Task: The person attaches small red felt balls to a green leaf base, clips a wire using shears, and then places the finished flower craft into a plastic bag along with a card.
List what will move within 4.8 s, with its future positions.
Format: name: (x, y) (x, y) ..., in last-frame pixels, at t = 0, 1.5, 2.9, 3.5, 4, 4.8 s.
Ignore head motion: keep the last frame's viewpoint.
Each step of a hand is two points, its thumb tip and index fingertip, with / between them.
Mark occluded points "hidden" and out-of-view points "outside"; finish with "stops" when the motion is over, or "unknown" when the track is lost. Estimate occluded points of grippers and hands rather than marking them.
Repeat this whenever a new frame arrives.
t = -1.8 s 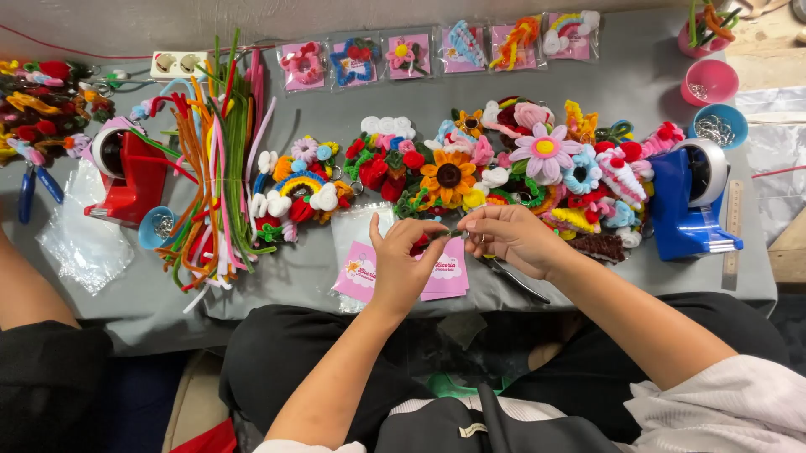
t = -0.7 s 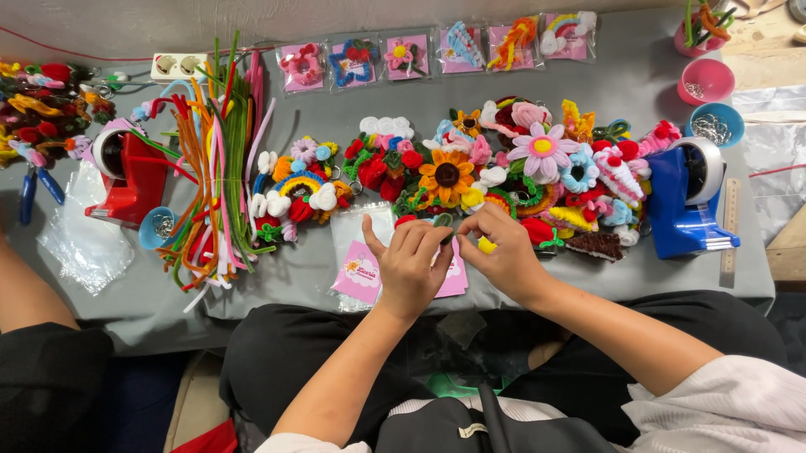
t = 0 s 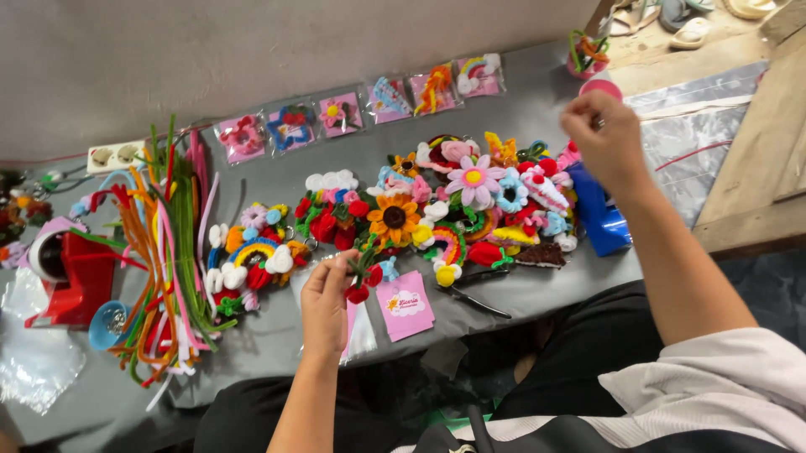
red cherry pipe-cleaner charm with green leaves: (361, 274) (377, 273) (413, 268) (415, 257) (416, 249) (419, 240)
left hand: (340, 262)/(348, 272) (351, 264)/(359, 263) (426, 257)/(420, 243) (424, 254)/(425, 243) (416, 252)/(416, 243) (420, 250)/(418, 242)
right hand: (568, 120)/(568, 115) (620, 110)/(618, 110) (428, 236)/(433, 250) (431, 244)/(430, 248) (424, 252)/(427, 254) (433, 251)/(424, 250)

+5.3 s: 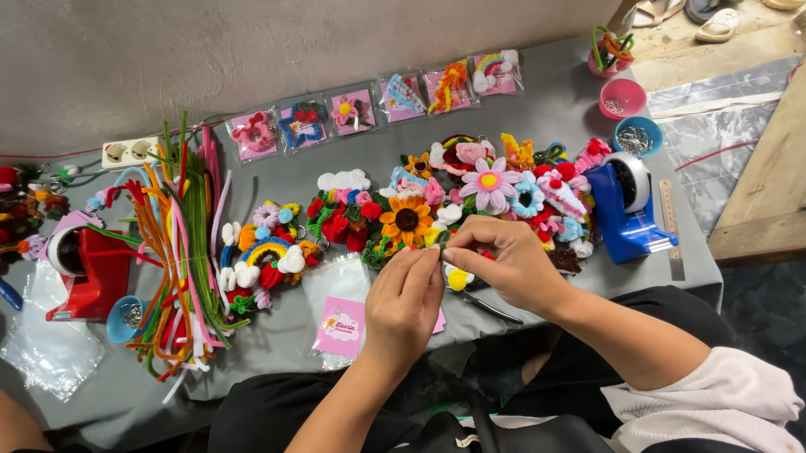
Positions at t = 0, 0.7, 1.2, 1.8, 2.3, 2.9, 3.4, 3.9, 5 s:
red cherry pipe-cleaner charm with green leaves: (441, 248) (446, 256) (460, 298) (432, 281) (437, 274) (441, 262) (438, 246) (433, 233) (423, 236)
left hand: (438, 256)/(438, 245) (444, 264)/(442, 251) (444, 267)/(442, 257) (421, 249)/(423, 239) (431, 251)/(434, 241) (434, 251)/(437, 242) (432, 249)/(433, 237) (437, 252)/(439, 234) (438, 257)/(440, 253)

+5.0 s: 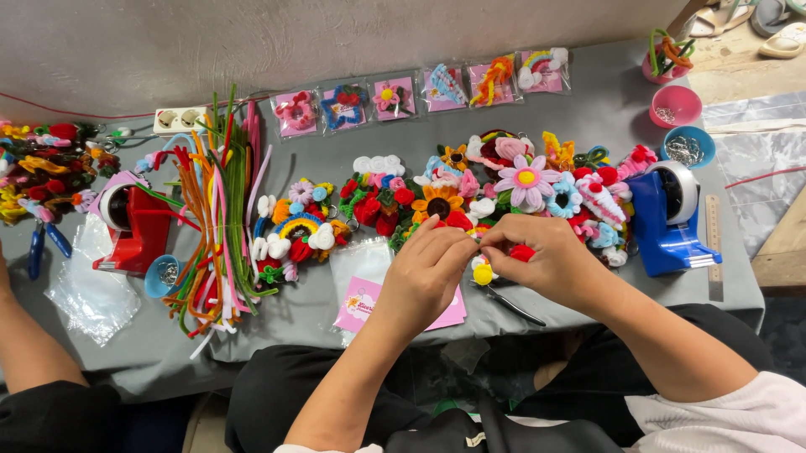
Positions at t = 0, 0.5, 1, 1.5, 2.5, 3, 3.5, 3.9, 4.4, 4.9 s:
red cherry pipe-cleaner charm with green leaves: (461, 226) (481, 260) (464, 290) (459, 290) (425, 274) (428, 264) (421, 265) (421, 268) (421, 270) (433, 272)
silver metal key ring: hidden hidden hidden hidden hidden hidden hidden (679, 158) (703, 138) (677, 137)
left hand: (474, 249)/(477, 244) (477, 253)/(480, 248) (472, 252)/(475, 255) (470, 266)/(469, 274) (432, 247)/(437, 249) (431, 239)/(436, 240) (423, 240)/(430, 241) (423, 243)/(429, 242) (425, 246)/(431, 245) (437, 247)/(442, 249)
right hand: (489, 251)/(482, 252) (484, 244)/(482, 250) (479, 246)/(472, 243) (481, 252)/(474, 253) (621, 113)/(623, 103) (710, 131)/(708, 130) (663, 168)/(667, 165) (683, 154)/(685, 156) (709, 134)/(711, 135) (681, 142)/(682, 128)

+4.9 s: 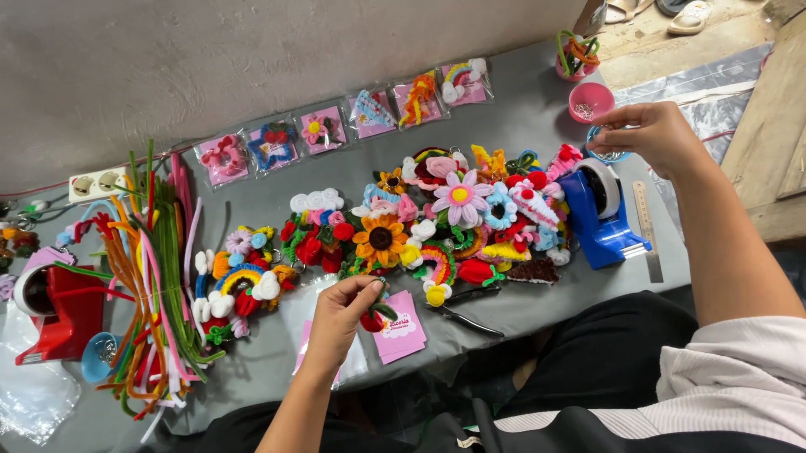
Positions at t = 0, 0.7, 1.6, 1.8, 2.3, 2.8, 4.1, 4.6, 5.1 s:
red cherry pipe-cleaner charm with green leaves: (377, 313) (376, 319) (362, 323) (363, 323) (362, 325) (370, 314) (366, 299) (369, 319) (377, 316)
black-handled pliers: (465, 310) (465, 310) (465, 310) (465, 310) (465, 310) (465, 310) (462, 305) (467, 257) (420, 280)
silver metal key ring: (594, 133) (440, 219) (395, 291) (393, 291) (387, 291) (381, 301) (363, 278) (370, 297) (370, 298)
left hand: (376, 286)/(383, 286) (380, 289)/(385, 289) (381, 300)/(381, 295) (381, 303)/(381, 299) (382, 302)/(380, 303) (375, 299)/(374, 299) (357, 277)/(368, 276) (357, 288)/(368, 287) (359, 297)/(374, 295)
right hand: (599, 139)/(597, 124) (451, 223)/(444, 217) (398, 290)/(401, 273) (394, 290)/(401, 271) (392, 295)/(400, 276) (390, 306)/(394, 290) (481, 326)/(464, 278) (487, 273)/(458, 262) (437, 293)/(400, 249)

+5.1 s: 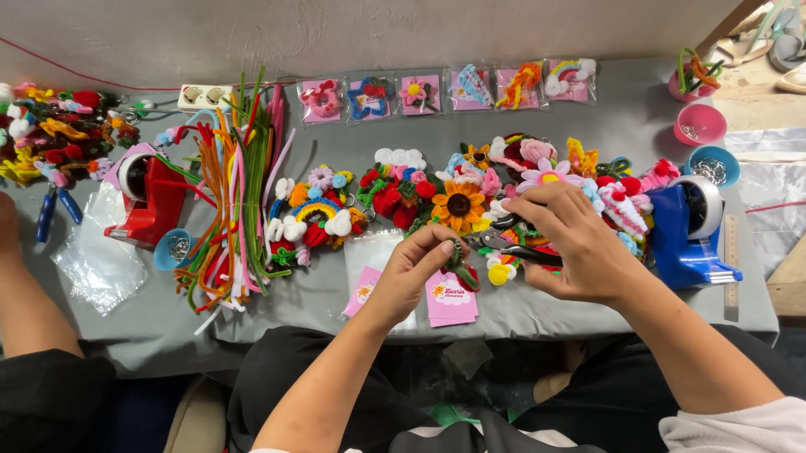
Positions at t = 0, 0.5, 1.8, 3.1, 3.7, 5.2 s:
red cherry pipe-cleaner charm with green leaves: (461, 267) (447, 269) (441, 246) (458, 260) (449, 259) (457, 265)
black-handled pliers: (514, 242) (506, 239) (460, 288) (468, 301) stops
silver metal key ring: (458, 248) hidden hidden (467, 238) (476, 237) (481, 249)
left hand: (448, 244)/(462, 246) (452, 246)/(465, 244) (422, 210)/(436, 209) (448, 229)/(462, 230) (446, 235)/(456, 236) (468, 249)/(472, 248)
right hand: (526, 259)/(506, 205) (528, 261)/(520, 200) (460, 303)/(468, 266) (482, 243)/(479, 235) (488, 242)/(490, 231) (488, 246)/(500, 237)

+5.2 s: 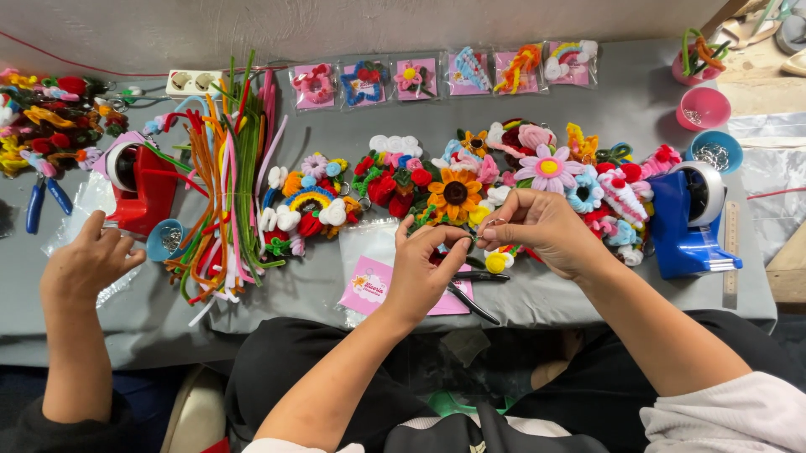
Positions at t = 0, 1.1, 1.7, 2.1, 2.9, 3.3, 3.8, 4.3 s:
red cherry pipe-cleaner charm with green leaves: (456, 257) (461, 260) (463, 273) (469, 274) (440, 242) (440, 237) (440, 241) (448, 255)
black-handled pliers: (467, 288) (467, 288) (467, 288) (467, 288) (467, 288) (461, 284) (542, 226) (556, 220)
silver metal key ring: (480, 240) (476, 251) (480, 259) (483, 262) (446, 239) hidden hidden hidden
left hand: (467, 240)/(471, 239) (471, 239)/(478, 238) (474, 246)/(481, 249) (473, 250)/(482, 254) (445, 227)/(448, 223) (437, 218)/(443, 216) (441, 223)/(446, 224) (460, 247)/(458, 243)
right hand: (487, 237)/(499, 228) (487, 237)/(482, 236) (487, 240)/(486, 245) (488, 242)/(490, 244) (488, 283)/(493, 267) (477, 318)/(472, 265) (548, 260)/(527, 210) (540, 245)/(529, 194)

